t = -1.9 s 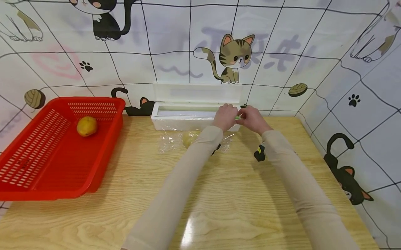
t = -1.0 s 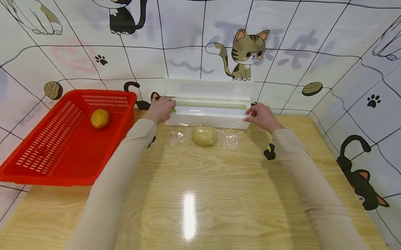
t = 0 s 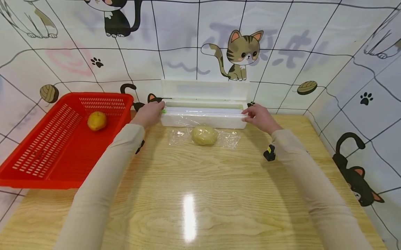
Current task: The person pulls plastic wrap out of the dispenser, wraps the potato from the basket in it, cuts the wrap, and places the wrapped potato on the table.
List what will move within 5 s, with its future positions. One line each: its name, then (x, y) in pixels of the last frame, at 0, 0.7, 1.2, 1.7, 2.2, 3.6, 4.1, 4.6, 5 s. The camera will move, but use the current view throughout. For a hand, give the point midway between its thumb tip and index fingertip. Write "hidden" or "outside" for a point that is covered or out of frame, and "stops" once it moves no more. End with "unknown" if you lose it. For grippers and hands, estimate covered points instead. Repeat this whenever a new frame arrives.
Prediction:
left hand: (166, 111) (175, 116) (173, 118) (175, 124) (181, 137) (183, 132) (199, 131) (199, 133) (202, 131)
right hand: (246, 117) (244, 123) (243, 126) (242, 131) (239, 138) (233, 135) (213, 136) (213, 140) (212, 140)

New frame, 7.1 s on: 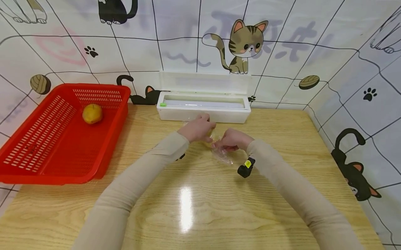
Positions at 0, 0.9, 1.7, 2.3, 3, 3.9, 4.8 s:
clear plastic wrap sheet: (217, 145) (213, 144) (210, 140) (211, 142) (212, 138) stops

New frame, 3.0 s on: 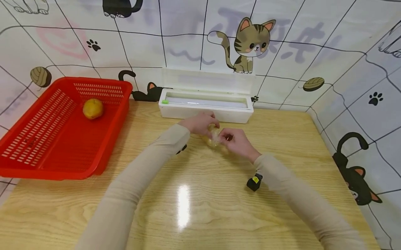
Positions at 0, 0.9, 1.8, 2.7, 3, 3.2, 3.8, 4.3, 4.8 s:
clear plastic wrap sheet: (214, 138) (216, 137) (214, 137) (210, 133) (206, 132) (208, 133) (205, 138) (208, 136) (201, 140)
left hand: (219, 134) (220, 135) (218, 128) (208, 132) (208, 135) (211, 133) (208, 139) (209, 138) (201, 141)
right hand: (222, 140) (221, 136) (224, 130) (217, 136) (212, 138) (214, 136) (211, 131) (210, 131) (211, 138)

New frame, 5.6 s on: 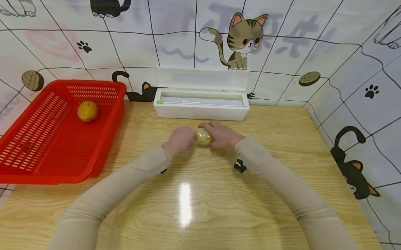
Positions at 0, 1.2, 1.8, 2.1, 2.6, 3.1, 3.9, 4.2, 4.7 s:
left hand: (194, 142) (206, 150) (207, 136) (208, 135) (209, 128) (205, 132) (203, 133) (204, 135) (196, 146)
right hand: (207, 137) (205, 127) (208, 127) (205, 127) (207, 128) (211, 134) (207, 131) stops

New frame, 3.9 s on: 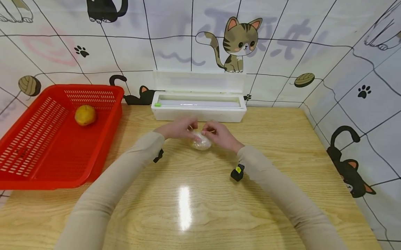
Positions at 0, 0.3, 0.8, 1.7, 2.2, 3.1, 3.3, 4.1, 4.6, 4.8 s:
pale yellow potato: (201, 140) (200, 142) (200, 144) (198, 142) (199, 143) (198, 137) (200, 136) (204, 138) (208, 135) (207, 136)
clear plastic wrap sheet: (201, 141) (200, 142) (200, 144) (199, 143) (199, 145) (198, 137) (200, 135) (204, 137) (209, 135) (208, 135)
left hand: (201, 135) (202, 137) (194, 148) (197, 138) (200, 135) (199, 142) (195, 142) (204, 137) (206, 133) (208, 136)
right hand: (205, 133) (205, 132) (203, 134) (204, 134) (199, 126) (204, 137) (203, 135) (207, 137) (211, 133) (210, 134)

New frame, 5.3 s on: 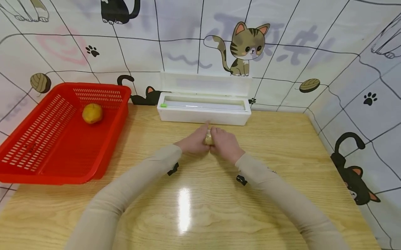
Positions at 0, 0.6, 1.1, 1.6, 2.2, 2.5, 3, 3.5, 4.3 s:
left hand: (213, 135) (208, 141) (207, 137) (204, 144) (206, 144) (209, 145) (212, 145) (213, 141) (209, 141)

